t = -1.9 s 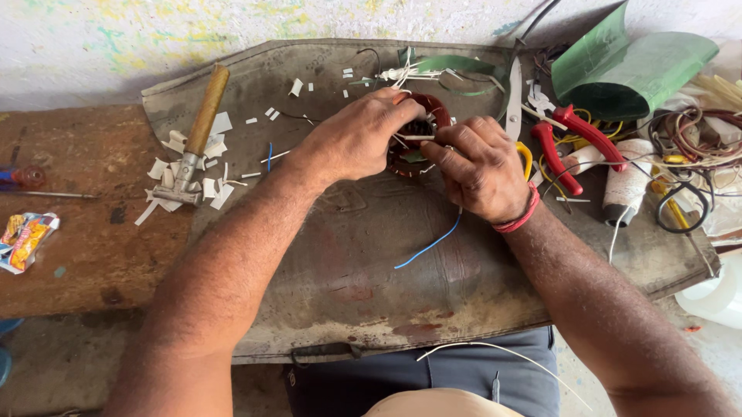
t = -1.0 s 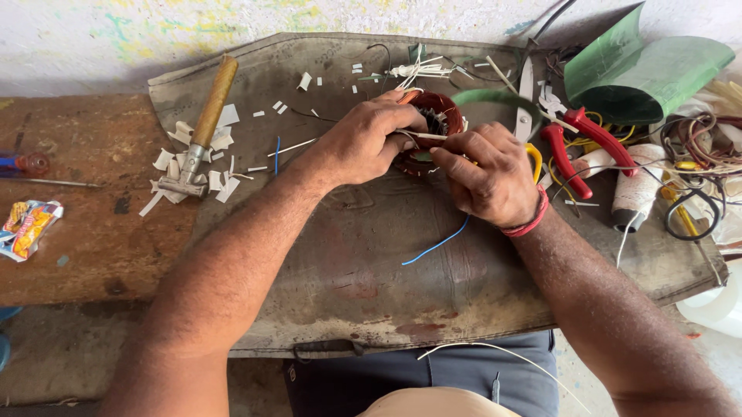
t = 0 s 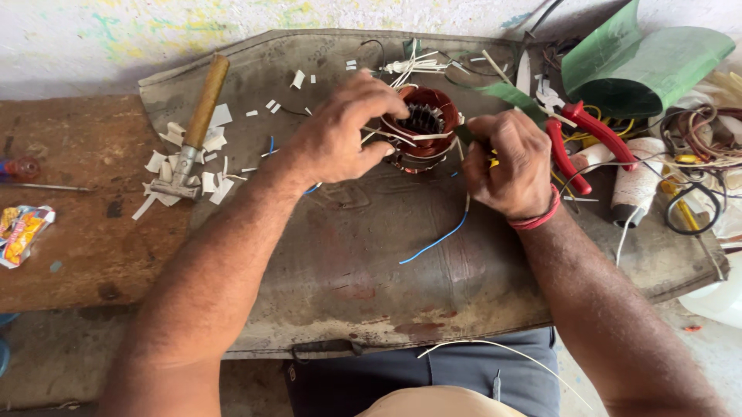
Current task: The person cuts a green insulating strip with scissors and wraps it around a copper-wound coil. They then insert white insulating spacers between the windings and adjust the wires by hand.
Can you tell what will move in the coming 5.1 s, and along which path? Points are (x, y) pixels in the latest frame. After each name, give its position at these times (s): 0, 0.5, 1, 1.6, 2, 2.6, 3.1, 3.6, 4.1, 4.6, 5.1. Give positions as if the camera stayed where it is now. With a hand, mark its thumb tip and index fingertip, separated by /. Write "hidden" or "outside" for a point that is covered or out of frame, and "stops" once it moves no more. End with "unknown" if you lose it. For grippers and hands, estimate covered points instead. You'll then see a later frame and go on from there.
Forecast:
copper-wound stator coil with lead wires: (421, 126) (425, 126) (425, 126) (433, 127) (435, 125) (438, 128) (436, 127) (439, 128) (427, 126) (429, 131) (431, 132)
narrow green insulating strip: (501, 95) (508, 89) (507, 89) (513, 90) (505, 101) (498, 113) (497, 111) (503, 110) (484, 106) (504, 90) (505, 176)
left hand: (394, 147)/(400, 120) (382, 145)/(393, 115) (377, 148)/(374, 129) (421, 142)/(408, 141) (427, 138)/(438, 103) (422, 133)/(449, 96) (420, 134)/(449, 99) (416, 149)/(434, 104) (404, 176)/(408, 167) (397, 162)/(398, 158) (398, 162)/(399, 160)
right hand: (482, 145)/(478, 132) (485, 144)/(486, 138) (486, 144)/(484, 139) (486, 145)/(481, 138) (478, 155)/(471, 143) (469, 178)/(435, 147) (468, 180)/(435, 150) (469, 164)/(461, 156) (436, 192)/(435, 181) (470, 152)/(498, 154) (617, 145)/(557, 141)

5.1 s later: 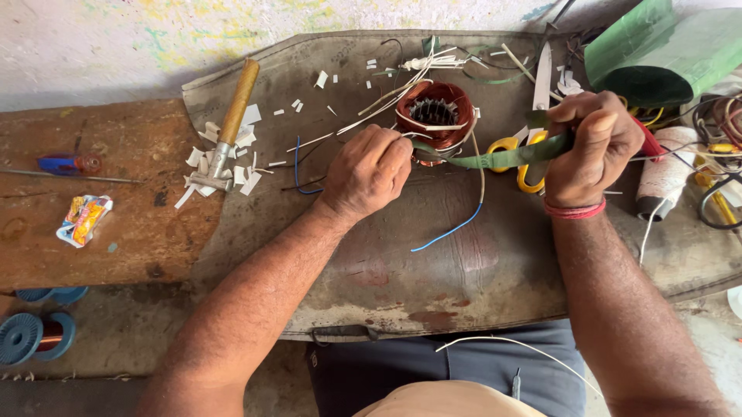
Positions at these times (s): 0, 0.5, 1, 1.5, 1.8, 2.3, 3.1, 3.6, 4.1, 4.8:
narrow green insulating strip: (504, 158) (530, 127) (455, 93) (429, 63) (430, 61) (452, 53) (445, 51) (452, 49) (449, 46) (454, 38)
left hand: (404, 149)/(404, 146) (409, 142)/(403, 143) (413, 145)/(413, 133) (415, 148)/(420, 134) (419, 154)/(423, 141) (418, 149)/(420, 119) (438, 164)/(433, 115) (430, 142)/(428, 137) (428, 143)/(430, 118) (416, 138)/(427, 131)
right hand: (607, 118)/(558, 122) (575, 132)/(577, 89) (448, 146)/(446, 123) (460, 139)/(450, 123) (462, 139)/(453, 124) (448, 156)/(450, 118) (444, 149)/(440, 118) (450, 149)/(443, 124) (458, 138)/(452, 117) (459, 149)/(441, 123)

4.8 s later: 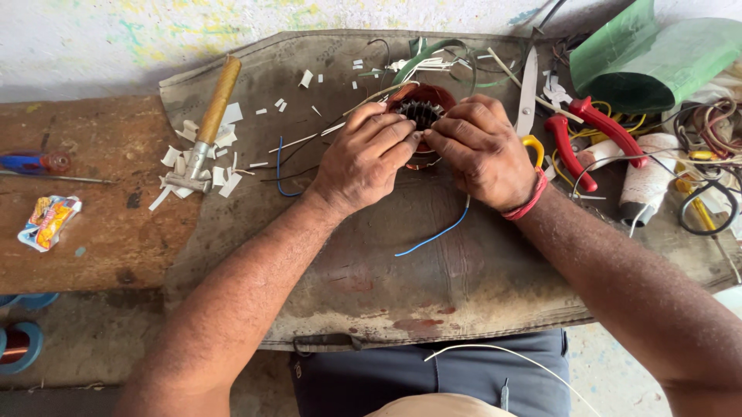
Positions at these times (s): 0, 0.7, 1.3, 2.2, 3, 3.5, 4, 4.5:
narrow green insulating strip: (441, 45) (444, 47) (474, 99) (436, 69) (458, 79) (437, 79) (444, 75) (437, 75)
left hand: (402, 146)/(413, 139) (445, 175)/(435, 110) (411, 162)/(410, 143) (411, 160)/(416, 131) (421, 164)/(424, 127) (420, 165)/(426, 135) (424, 180)/(417, 110) (407, 156)/(374, 92)
right hand: (445, 159)/(428, 132) (513, 85)/(509, 70) (510, 83)/(513, 77) (438, 150)/(435, 130) (513, 80)/(520, 67) (462, 118)/(470, 97) (463, 116)/(470, 94) (500, 89)/(482, 67)

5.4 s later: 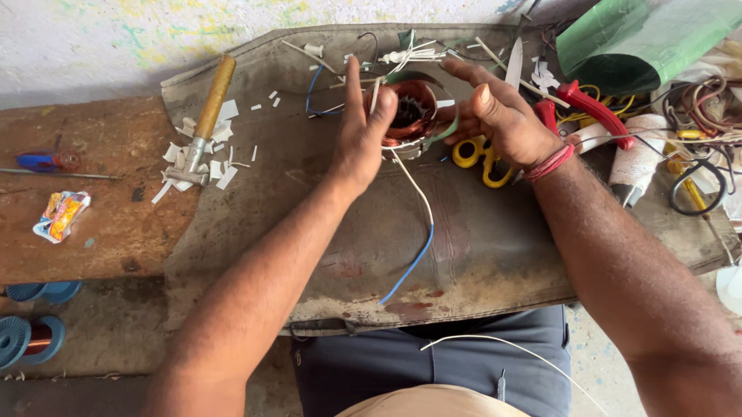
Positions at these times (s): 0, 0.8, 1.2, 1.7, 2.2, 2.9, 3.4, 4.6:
narrow green insulating strip: (441, 93) (438, 118) (444, 119) (431, 119) (436, 67) (433, 120) (413, 125) (433, 114)
left hand: (386, 100)/(353, 61) (382, 147)/(387, 120) (393, 147)/(390, 133) (395, 145)/(391, 133) (392, 139)/(388, 130) (398, 136)/(392, 130) (402, 131)/(403, 110) (406, 125)/(403, 117)
right hand: (485, 95)/(449, 66) (449, 93)/(452, 82) (452, 98)/(456, 70) (431, 84)/(433, 58) (434, 74)/(419, 72) (455, 95)/(470, 46) (433, 125)/(426, 109) (429, 127)/(427, 108)

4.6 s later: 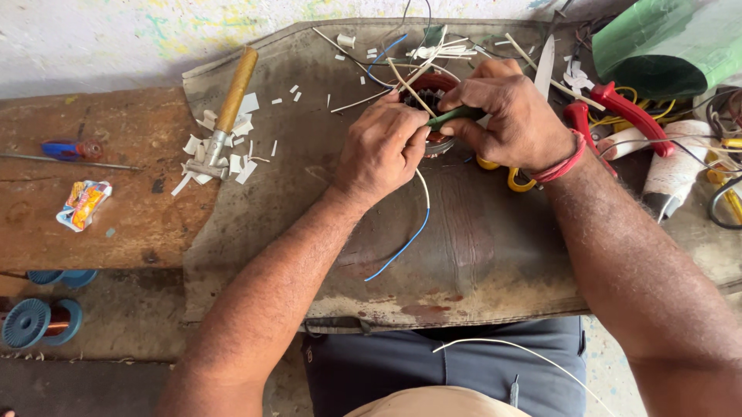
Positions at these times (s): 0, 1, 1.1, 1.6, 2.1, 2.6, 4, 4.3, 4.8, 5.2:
narrow green insulating strip: (454, 115) (448, 113) (449, 113) (439, 113) (449, 123) (430, 123) (439, 107) stops
left hand: (426, 126)/(423, 119) (417, 126)/(417, 116) (417, 127)/(417, 115) (408, 127)/(413, 113) (416, 138)/(415, 122) (420, 131)/(414, 116) (419, 127)/(421, 94) (412, 128)/(414, 102) (408, 125)/(406, 119) (409, 123)/(405, 120)
right hand: (450, 130)/(449, 110) (445, 158)/(442, 130) (441, 160)/(441, 132) (432, 174)/(433, 143) (449, 142)/(453, 106) (448, 123)/(443, 104) (442, 160)/(442, 133) (439, 161)/(440, 135) (437, 169)/(438, 139) (435, 171)/(435, 143)

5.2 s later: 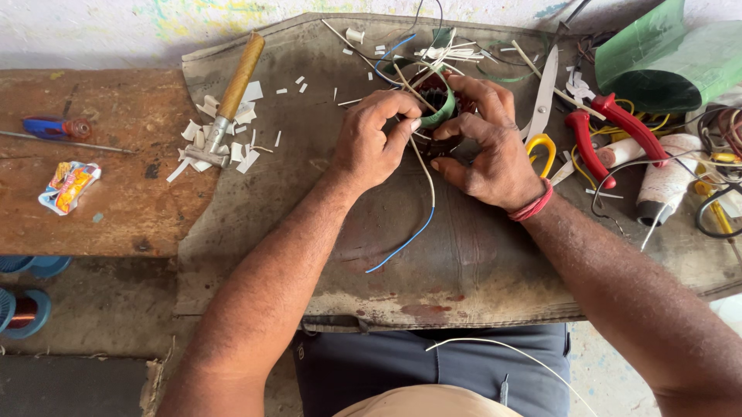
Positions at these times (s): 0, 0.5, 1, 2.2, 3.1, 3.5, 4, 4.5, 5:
narrow green insulating strip: (446, 105) (441, 89) (438, 127) (438, 54) (433, 58) (449, 67) (474, 59) (474, 59) (472, 88)
left hand: (413, 119)/(410, 116) (419, 124)/(413, 118) (423, 128)/(415, 122) (421, 136)/(422, 128) (423, 143)/(427, 119) (434, 147)/(416, 80) (442, 153)/(413, 78) (411, 115)/(378, 74) (404, 53)/(392, 34)
right hand: (437, 169)/(440, 140) (452, 158)/(460, 141) (459, 128)/(456, 106) (463, 125)/(449, 110) (468, 139)/(448, 115) (467, 144)/(446, 114) (469, 142)/(466, 101) (481, 149)/(496, 62) (480, 157)/(494, 74)

